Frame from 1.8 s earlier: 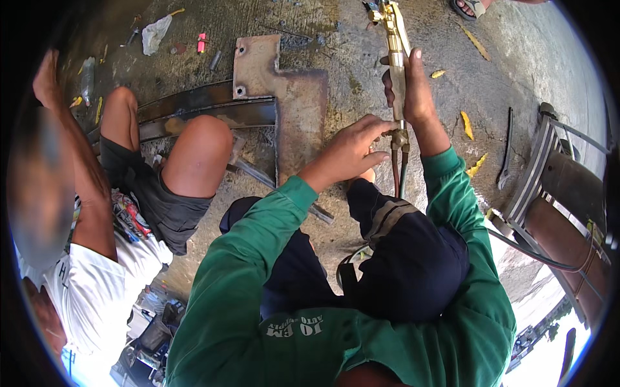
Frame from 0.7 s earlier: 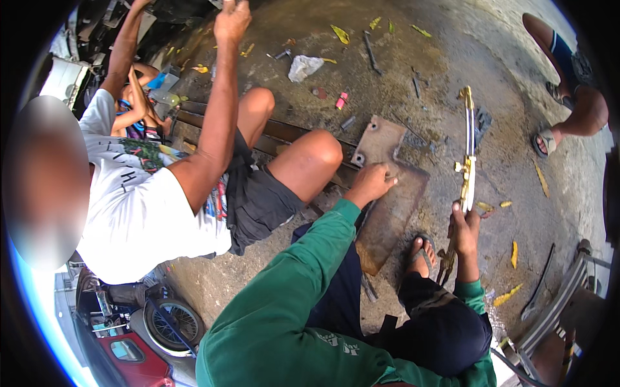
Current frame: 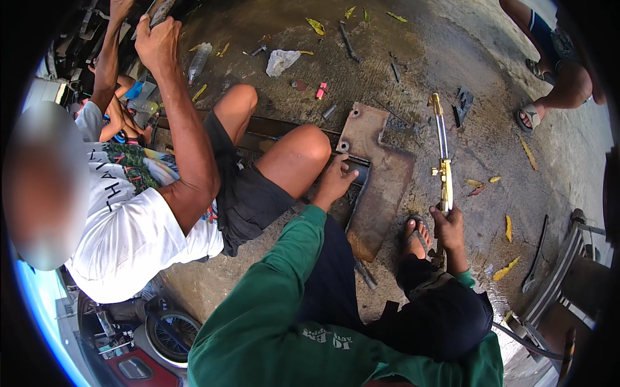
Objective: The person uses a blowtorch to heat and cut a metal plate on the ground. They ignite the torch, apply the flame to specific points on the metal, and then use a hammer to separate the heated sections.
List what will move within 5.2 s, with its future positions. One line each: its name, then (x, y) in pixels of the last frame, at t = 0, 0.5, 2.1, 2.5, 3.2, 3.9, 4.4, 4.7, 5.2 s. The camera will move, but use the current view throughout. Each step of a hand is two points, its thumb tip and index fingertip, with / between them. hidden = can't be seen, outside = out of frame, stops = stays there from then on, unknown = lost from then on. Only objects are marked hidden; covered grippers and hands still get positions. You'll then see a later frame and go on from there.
brass cutting torch: (447, 184) (442, 190) (496, 219) (508, 386) outside (424, 352) (437, 311) (474, 308) (481, 339)
rusty Z-shaped metal plate: (385, 182) (385, 182) (385, 182) (385, 182) (385, 182) (377, 193) (373, 197) (416, 272) (429, 337)
left hand: (356, 174)/(346, 157) (360, 214)/(350, 210) (320, 222)/(320, 220) (317, 386)/(316, 381) outside (363, 236)/(345, 217) (358, 205)/(339, 200) (383, 269)/(371, 244) (416, 328)/(419, 316)
right hand: (431, 209)/(438, 210) (429, 214)/(435, 216) (479, 248)/(486, 252) outside outside (411, 365)/(413, 371) (421, 323)/(423, 327) (454, 319)/(456, 320) (464, 337)/(459, 343)

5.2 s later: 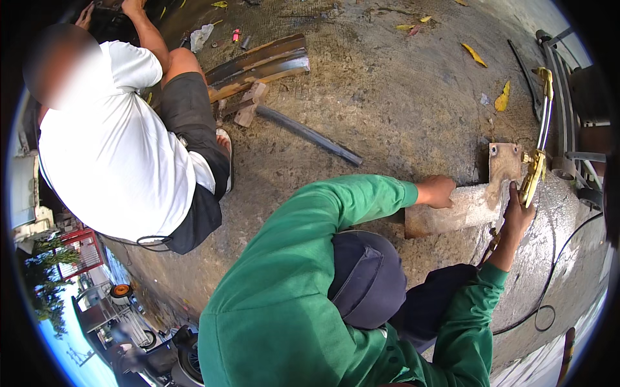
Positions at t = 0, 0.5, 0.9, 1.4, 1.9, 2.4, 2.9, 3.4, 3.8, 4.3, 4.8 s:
brass cutting torch: (534, 172) (520, 152) (515, 153) (522, 157) (530, 169) (545, 196) (547, 199) (538, 180) (537, 180) (535, 205) (494, 242)
rusty Z-shaped metal plate: (472, 203) (467, 209) (467, 209) (467, 209) (467, 209) (473, 213) (471, 194) (438, 161) (425, 157) (429, 156) (423, 156)
sledgehammer with metal handle: (291, 126) (294, 125) (313, 146) (377, 137) (409, 140) stops
left hand: (450, 205)/(446, 189) (304, 117)/(297, 135) (327, 144)/(321, 147) (372, 162)/(368, 149) (416, 192)/(426, 167) (423, 223)/(437, 189) (439, 171)/(423, 168) (383, 131)/(363, 130) (372, 127)/(358, 114) (368, 137)/(360, 114) (302, 208)/(300, 195)
right hand: (514, 182)/(512, 196) (502, 170)/(502, 181) (497, 170)/(498, 177) (502, 171)/(501, 181) (510, 178)/(508, 190) (522, 202)/(520, 215) (525, 203)/(522, 219) (517, 185)/(513, 199) (516, 186)/(513, 201) (516, 220)/(512, 234) (474, 261)/(471, 273)

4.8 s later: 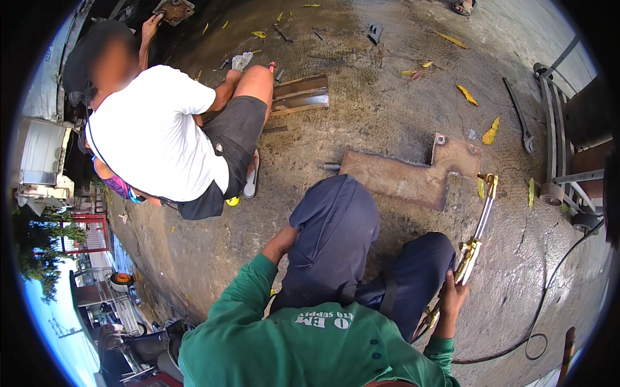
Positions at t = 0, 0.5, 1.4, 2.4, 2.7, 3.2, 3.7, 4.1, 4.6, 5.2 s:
brass cutting torch: (471, 253) (469, 275) (503, 254) (462, 252) (481, 231) (500, 232) (502, 236) (493, 254) (454, 267) (447, 260)
pink lighter: (271, 67) (271, 67) (281, 69) (267, 209) (266, 138) (331, 141) (398, 149) (443, 157) (460, 157) (455, 157)
left hand: (310, 213)/(309, 204) (297, 73)/(289, 69) (285, 66)/(282, 66) (273, 198)/(280, 192) (273, 129)/(275, 121) (440, 288)/(436, 272) (431, 284)/(423, 287) (450, 165)/(458, 156) (464, 161)/(462, 166) (464, 142)/(454, 163)
right hand: (452, 269)/(450, 281) (450, 284)/(454, 292) (478, 269)/(479, 276) (436, 268)/(438, 276) (466, 254)/(456, 257) (507, 255)/(473, 247) (511, 259)/(476, 248) (495, 282)/(461, 273) (451, 299)/(423, 291) (446, 291)/(422, 286)

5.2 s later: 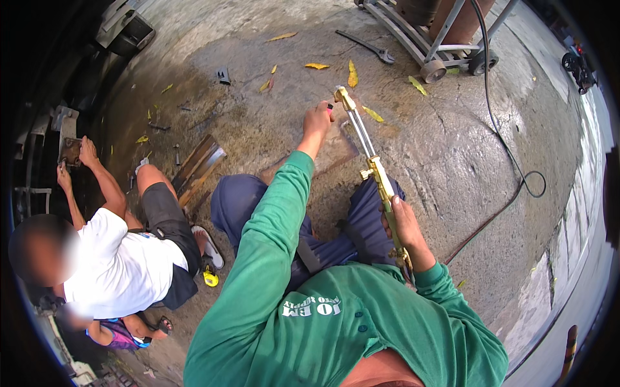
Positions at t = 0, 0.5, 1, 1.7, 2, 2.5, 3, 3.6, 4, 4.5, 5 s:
brass cutting torch: (379, 176) (377, 176) (401, 135) (394, 134) (396, 132) (389, 136) (392, 128) (420, 114) (407, 120) (404, 128) (403, 131)
pink lighter: (330, 113) (321, 116) (357, 143) hidden hidden hidden hidden (239, 218) (225, 198) (221, 198) (216, 199)
left hand: (326, 99)/(333, 118) (315, 99)/(324, 118) (374, 136)/(368, 130) (400, 108)/(384, 111) (403, 107)/(385, 113) (391, 109)/(376, 109) (366, 111)/(347, 100) (247, 209)/(242, 205) (219, 203)/(217, 202) (237, 167)/(231, 158) (356, 175)/(363, 159)
right hand: (397, 194)/(383, 210) (395, 191)/(381, 207) (424, 149)/(396, 166) (419, 136)/(388, 155) (420, 133)/(389, 152) (413, 132)/(383, 153) (401, 134)/(386, 149) (416, 138)/(417, 139) (419, 132)/(399, 147) (417, 141)/(397, 153) (418, 145)/(398, 157)

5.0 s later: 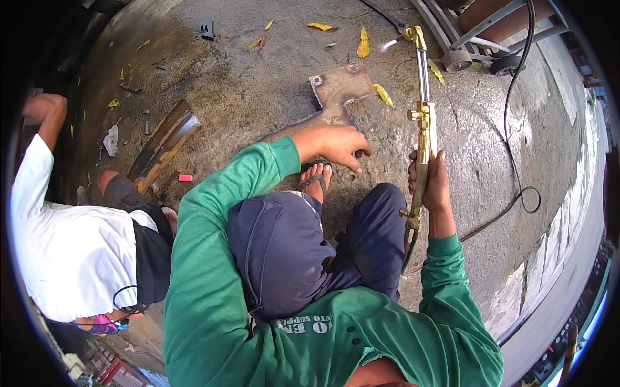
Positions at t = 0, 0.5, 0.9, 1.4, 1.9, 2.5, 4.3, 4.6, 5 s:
brass cutting torch: (425, 128) (405, 144) (396, 140) stops
left hand: (359, 171)/(369, 151) (394, 149)/(380, 152) (385, 135)/(363, 157) (381, 135)/(361, 153) (381, 137)/(358, 152) stops
right hand: (441, 150)/(412, 157) (420, 159)/(400, 175) (408, 155)/(393, 172) stops

